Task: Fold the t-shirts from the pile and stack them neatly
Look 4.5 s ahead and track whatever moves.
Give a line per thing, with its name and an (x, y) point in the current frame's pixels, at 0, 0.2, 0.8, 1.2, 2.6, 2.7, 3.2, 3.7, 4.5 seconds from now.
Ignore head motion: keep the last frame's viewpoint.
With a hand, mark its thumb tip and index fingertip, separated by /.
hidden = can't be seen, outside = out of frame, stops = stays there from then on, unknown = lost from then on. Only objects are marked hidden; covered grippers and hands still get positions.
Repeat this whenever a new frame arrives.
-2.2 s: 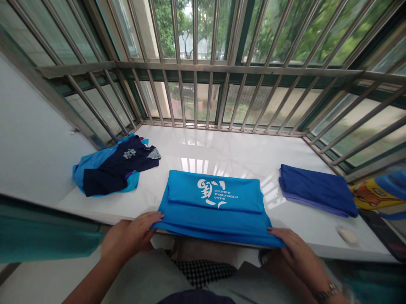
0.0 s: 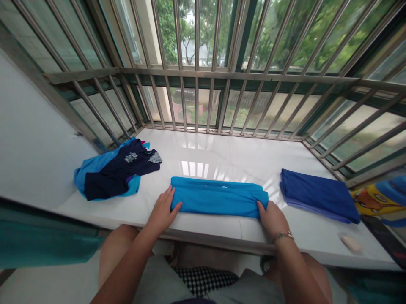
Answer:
turquoise t-shirt with white logo: (218, 198) (239, 199) (221, 200) (221, 199) (222, 198) (223, 197) (246, 182) (343, 153) (329, 195)
left hand: (180, 202)/(176, 188) (180, 199)/(182, 191) (201, 186)/(198, 193) (195, 191)/(193, 191) (196, 185)/(198, 186) (196, 187)/(198, 187) (192, 182)/(194, 186) (193, 182)/(193, 188) (156, 174)/(158, 172)
right hand: (259, 201)/(263, 207) (279, 195)/(285, 196) (194, 205)/(191, 203) (195, 209)/(195, 198) (197, 213)/(195, 207) (198, 210)/(196, 208) (265, 162)/(261, 169) (340, 161)/(343, 159) (262, 243)/(259, 232)

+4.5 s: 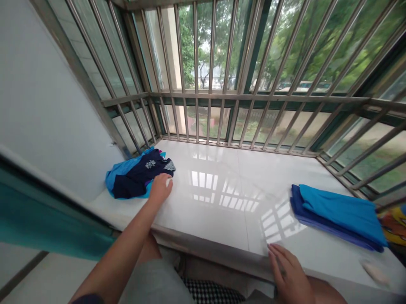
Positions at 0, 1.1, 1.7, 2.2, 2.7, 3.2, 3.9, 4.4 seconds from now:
navy t-shirt with patterned shoulders: (142, 174) (208, 220) (216, 229) (223, 277) outside (226, 276) (223, 210) (221, 210)
left hand: (171, 181)/(172, 179) (208, 231)/(210, 201) (220, 233)/(213, 235) outside/(217, 250) (170, 255)/(163, 250) (153, 227)/(149, 226) (217, 202)/(217, 191) (207, 215)/(208, 202)
right hand: (269, 258)/(266, 247) (240, 269)/(236, 250) (235, 245)/(237, 221) (249, 269)/(244, 277) outside unknown

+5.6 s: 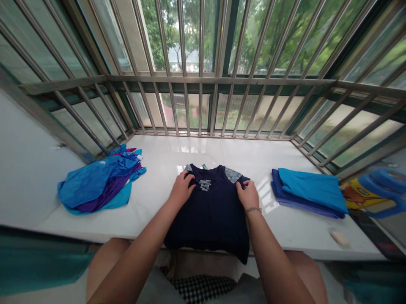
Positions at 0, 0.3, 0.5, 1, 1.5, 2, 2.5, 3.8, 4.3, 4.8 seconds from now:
navy t-shirt with patterned shoulders: (209, 211) (209, 211) (209, 211) (208, 214) (207, 213) (206, 206) (206, 210) (208, 202) (209, 211) (209, 212)
left hand: (192, 184)/(194, 178) (190, 190)/(184, 180) (192, 192)/(192, 182) (192, 192)/(194, 186) (194, 172)/(189, 168) (190, 159)/(188, 156) (188, 185)/(185, 180) (184, 172)/(187, 170) (173, 221)/(177, 213) (177, 208)/(178, 201)

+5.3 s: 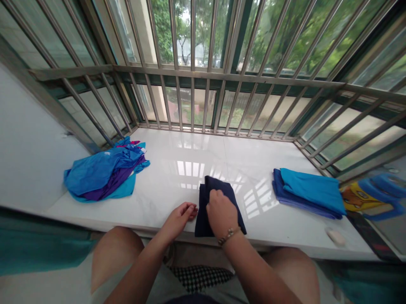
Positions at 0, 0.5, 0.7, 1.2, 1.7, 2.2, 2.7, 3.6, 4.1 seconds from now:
navy t-shirt with patterned shoulders: (219, 205) (214, 208) (216, 209) (215, 213) (218, 210) (220, 206) (332, 173) (330, 179) (312, 158)
left hand: (195, 206)/(197, 208) (198, 209)/(198, 206) (198, 216)/(197, 208) (202, 233)/(202, 225) (192, 217)/(194, 220) (181, 200)/(182, 203) (187, 205)/(185, 212) stops
right hand: (212, 202)/(210, 199) (199, 240)/(197, 223) (202, 236)/(201, 235) (213, 186)/(213, 187) (200, 221)/(199, 202) (221, 215)/(213, 209) (347, 157)/(339, 156) (367, 172)/(362, 170) (319, 167)/(314, 166)

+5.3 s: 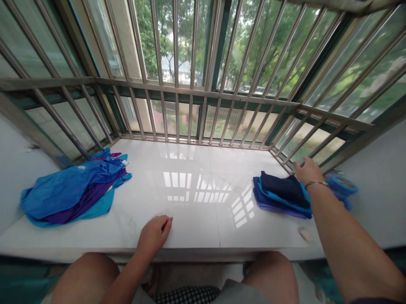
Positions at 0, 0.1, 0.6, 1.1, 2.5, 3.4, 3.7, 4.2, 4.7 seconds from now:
blue Yantai marathon t-shirt: (69, 187) (69, 187) (69, 187) (57, 184) (198, 230) (186, 284) (180, 268) (180, 288) (184, 248)
left hand: (170, 219)/(168, 228) (170, 218)/(168, 227) (156, 206)/(158, 209) (94, 171)/(95, 176) (174, 205)/(173, 206) (137, 264)/(146, 251) (117, 250)/(128, 235) unknown
right hand: (293, 160)/(302, 157) (283, 163)/(287, 161) (234, 219)/(235, 211) (237, 217)/(236, 211) (196, 196)/(199, 198) (231, 268)/(227, 257) (238, 264)/(232, 255) (229, 296)/(228, 280) (266, 216)/(259, 208)

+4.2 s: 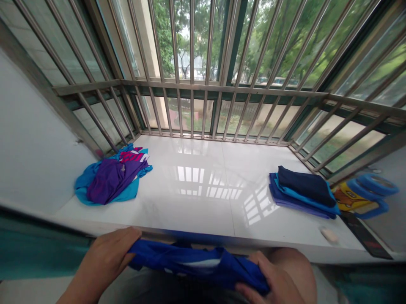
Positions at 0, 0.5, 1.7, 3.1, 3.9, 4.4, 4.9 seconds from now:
blue Yantai marathon t-shirt: (200, 263) (206, 226) (218, 193) (205, 204) (207, 208) stops
right hand: (246, 277)/(243, 264) (284, 208)/(276, 201) (261, 236)/(252, 227) (224, 198)/(221, 190) (252, 201)/(257, 200) (253, 184)/(255, 188) (257, 193)/(260, 198)

